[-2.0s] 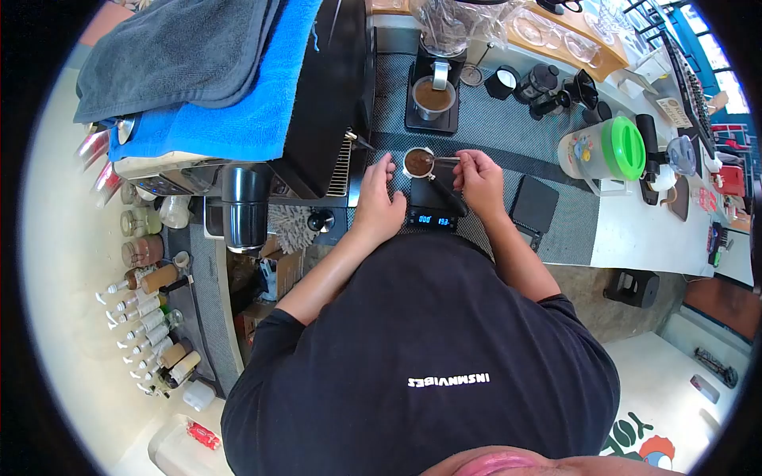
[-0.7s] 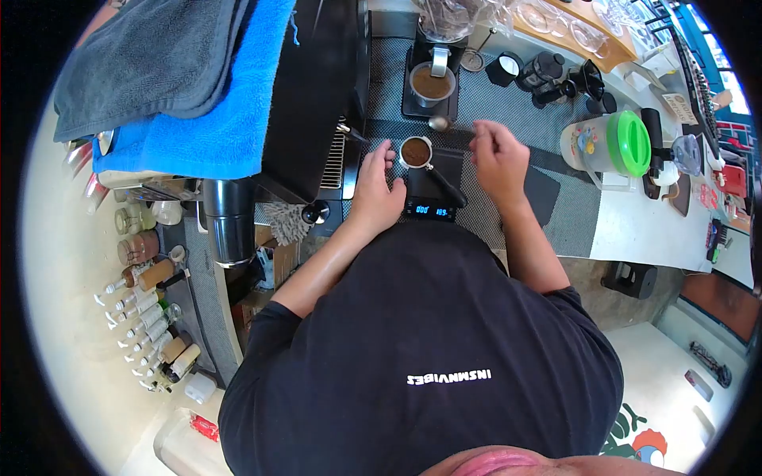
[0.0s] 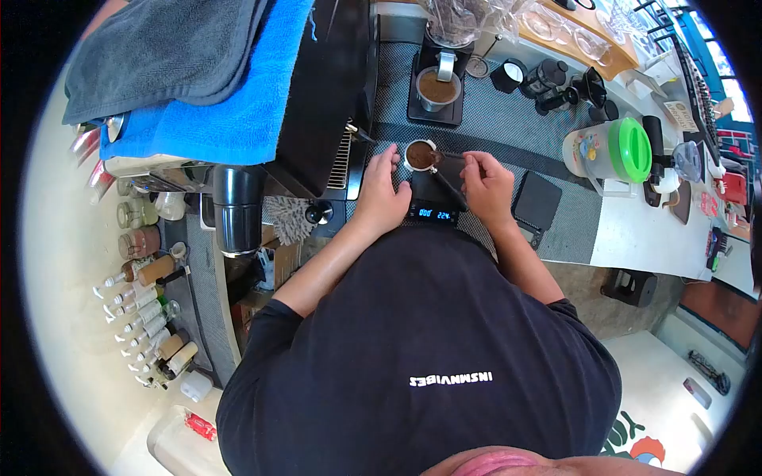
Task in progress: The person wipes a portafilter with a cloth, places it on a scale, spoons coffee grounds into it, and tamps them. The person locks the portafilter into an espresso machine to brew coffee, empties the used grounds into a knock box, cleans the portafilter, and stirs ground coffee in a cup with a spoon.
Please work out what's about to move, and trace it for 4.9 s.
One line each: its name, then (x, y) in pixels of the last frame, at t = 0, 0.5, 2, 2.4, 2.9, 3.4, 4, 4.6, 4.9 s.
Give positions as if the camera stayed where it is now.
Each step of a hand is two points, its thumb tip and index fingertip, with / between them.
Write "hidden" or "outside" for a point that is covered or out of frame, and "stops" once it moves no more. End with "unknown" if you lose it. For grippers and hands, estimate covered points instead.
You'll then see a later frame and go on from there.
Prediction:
metal spoon: (448, 155) (454, 153) (439, 156) (445, 146) (444, 150) (447, 149) (452, 97) (445, 97) (445, 97)
right hand: (468, 158)/(464, 156) (477, 151)/(471, 150) (466, 148)/(459, 152) (471, 145)/(464, 145) (466, 150)/(462, 148) (476, 143)/(467, 145) (477, 111)/(473, 103) (471, 136)/(474, 128) (439, 185)/(446, 173)

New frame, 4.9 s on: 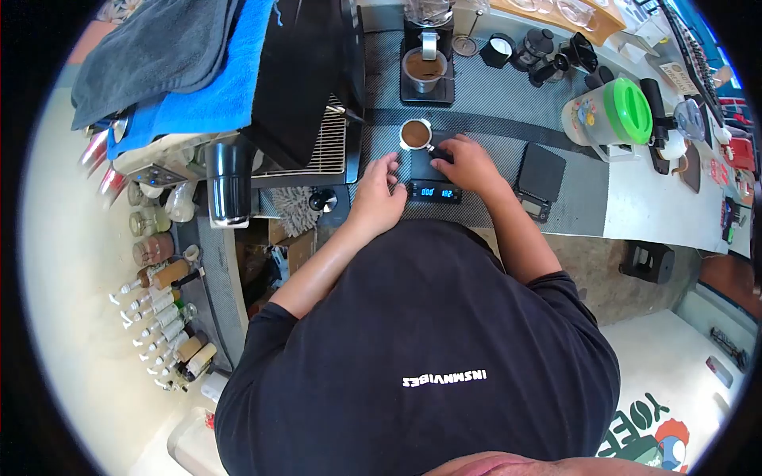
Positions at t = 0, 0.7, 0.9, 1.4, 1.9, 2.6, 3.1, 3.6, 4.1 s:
portafilter with black handle: (429, 146) (347, 234) (297, 242) (272, 248) (290, 245) (306, 236) stops
grey shaggy cloth: (294, 208) (294, 208) (294, 208) (287, 199) (366, 199) (381, 187) stops
steel tamper with black handle: (321, 201) (321, 201) (321, 201) (321, 201) (321, 201) (304, 217) (287, 230) stops
left hand: (400, 186)/(395, 156) (359, 267)/(368, 241) (325, 269)/(333, 254) (284, 270)/(290, 264) (304, 261)/(304, 266) (317, 246)/(317, 258) stops
right hand: (437, 162)/(443, 149) (357, 251)/(366, 237) (299, 260)/(311, 247) (289, 236)/(279, 224) (362, 228)/(350, 216) (299, 224)/(295, 207) (289, 239)/(282, 225) stops

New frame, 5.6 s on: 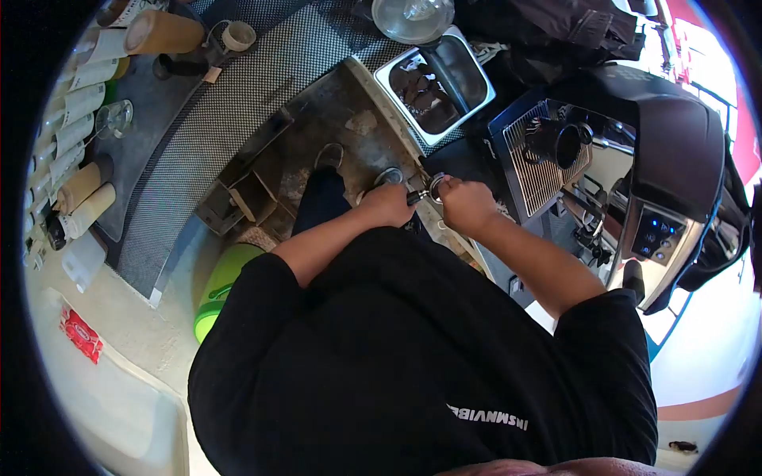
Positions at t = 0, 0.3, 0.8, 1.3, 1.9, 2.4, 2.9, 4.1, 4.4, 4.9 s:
portafilter with black handle: (426, 194) (428, 193) (426, 194) (413, 192) (489, 233) (529, 245) (560, 224) (582, 207) (581, 235) (584, 250)
steel tamper with black handle: (443, 188) (444, 188) (443, 188) (467, 185) stops
left hand: (414, 206)/(400, 200) (416, 206)/(400, 201) (413, 205)/(399, 202) (398, 209)/(385, 201) (464, 270)/(457, 263) (543, 432)/(552, 421) outside/(561, 470) (482, 296)/(481, 286) (487, 272)/(485, 260) (523, 155)/(512, 128)
right hand: (448, 202)/(448, 192) (447, 198)/(447, 191) (445, 202)/(447, 194) (469, 184)/(475, 189) (468, 247)/(450, 224) (514, 250)/(505, 242) (550, 222)/(539, 218) (605, 204)/(594, 190) (574, 222)/(569, 226) (542, 236)/(545, 239)

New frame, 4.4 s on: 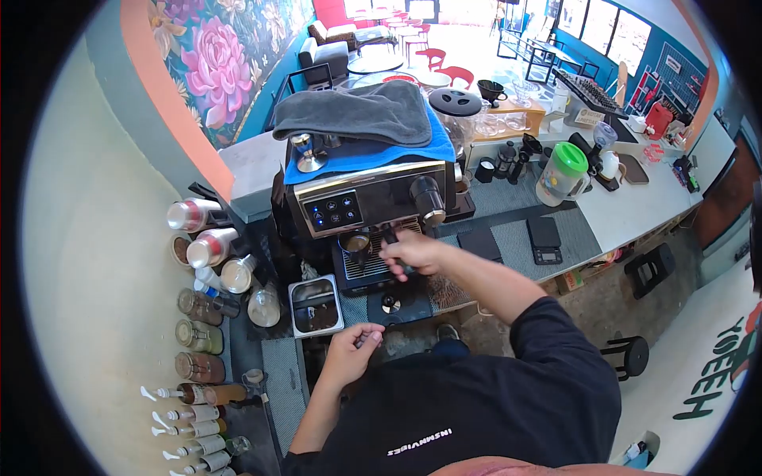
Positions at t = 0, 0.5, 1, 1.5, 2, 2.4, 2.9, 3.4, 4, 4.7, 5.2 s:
black scale with blue display: (479, 246) (476, 249) (478, 249) (492, 256) (405, 279) (399, 266) (401, 271) (397, 269) stops
small black espresso cup: (356, 244) (355, 248) (358, 248) (363, 248) (377, 244) (381, 237) (381, 241) stops
left hand: (377, 334)/(380, 330) (359, 271)/(347, 271) (362, 264)/(358, 265) (365, 267)/(368, 266) (378, 262)/(380, 260) (384, 259)/(385, 256) (383, 260)/(380, 260) (383, 262)/(381, 260) (366, 278)/(357, 270) (337, 221)/(291, 215) (336, 220)/(293, 215)
right hand: (379, 253)/(386, 254) (463, 243)/(476, 234) (466, 272)/(498, 242) (481, 278)/(514, 252) (410, 302)/(428, 262) (386, 283)/(414, 249) (407, 273)/(418, 248) (405, 277)/(417, 249) (414, 281)/(420, 253) (433, 281)/(437, 262) (422, 297)/(417, 278)

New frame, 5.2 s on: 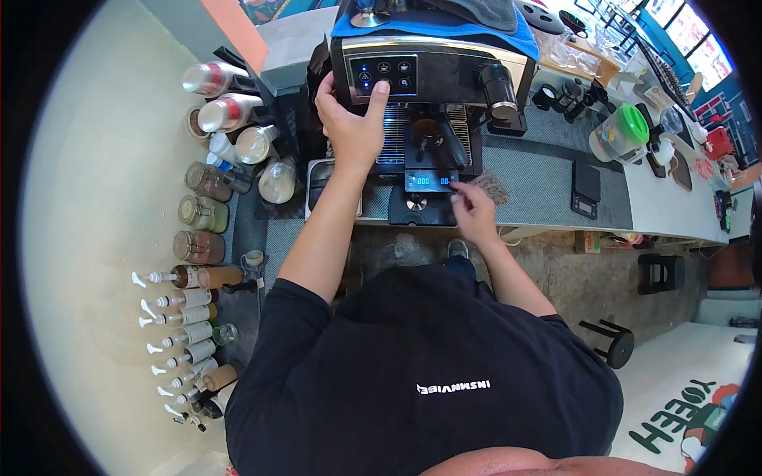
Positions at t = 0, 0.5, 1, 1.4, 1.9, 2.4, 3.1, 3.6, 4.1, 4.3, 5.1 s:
left hand: (385, 87)/(333, 76) (385, 88)/(334, 77) (393, 188)/(378, 172) (410, 260)/(406, 257) (427, 398)/(495, 373) (563, 385)/(571, 363) (486, 372)/(529, 364) (459, 440)/(505, 434) (503, 289)/(517, 266) (481, 239)/(483, 240) (443, 236)/(442, 237)
right hand: (455, 201)/(455, 179) (417, 206)/(411, 183) (432, 206)/(433, 183) (477, 201)/(488, 179) (472, 201)/(486, 180) (472, 201)/(486, 180) (471, 198)/(485, 178) (471, 200)/(487, 180) (471, 203)/(485, 181) (471, 209)/(485, 182) (474, 219)/(485, 184)

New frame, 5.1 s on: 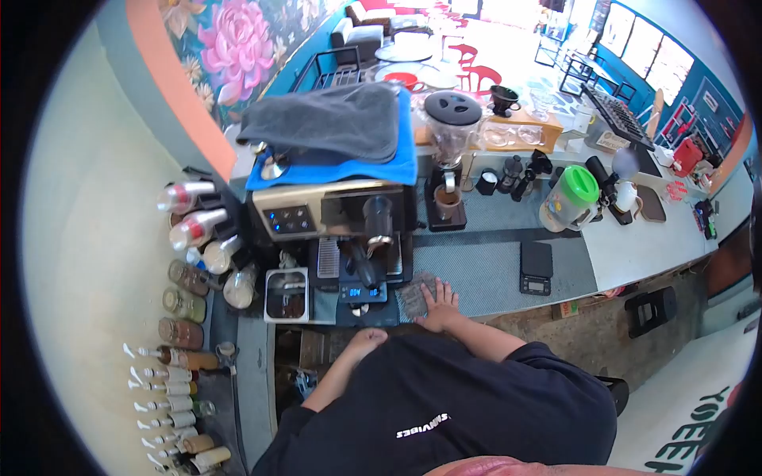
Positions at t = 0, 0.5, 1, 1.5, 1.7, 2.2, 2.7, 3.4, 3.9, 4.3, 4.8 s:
left hand: (386, 336)/(387, 336) (351, 320)/(345, 307) (353, 334)/(346, 311) (358, 333)/(347, 311) (361, 331)/(346, 312) (367, 329)/(347, 313) (367, 330)/(348, 315) (366, 327)/(351, 312) (367, 329)/(349, 310) (368, 328)/(350, 316) (362, 333)/(347, 313)
right hand: (415, 318)/(426, 283) (410, 316)/(416, 279) (410, 316)/(416, 280) (437, 226)/(463, 212) (429, 212)/(461, 198) (437, 209)/(458, 189) (439, 212)/(453, 194) (440, 212)/(453, 194) (438, 212)/(452, 198) (445, 215)/(463, 198) (424, 292)/(428, 284)

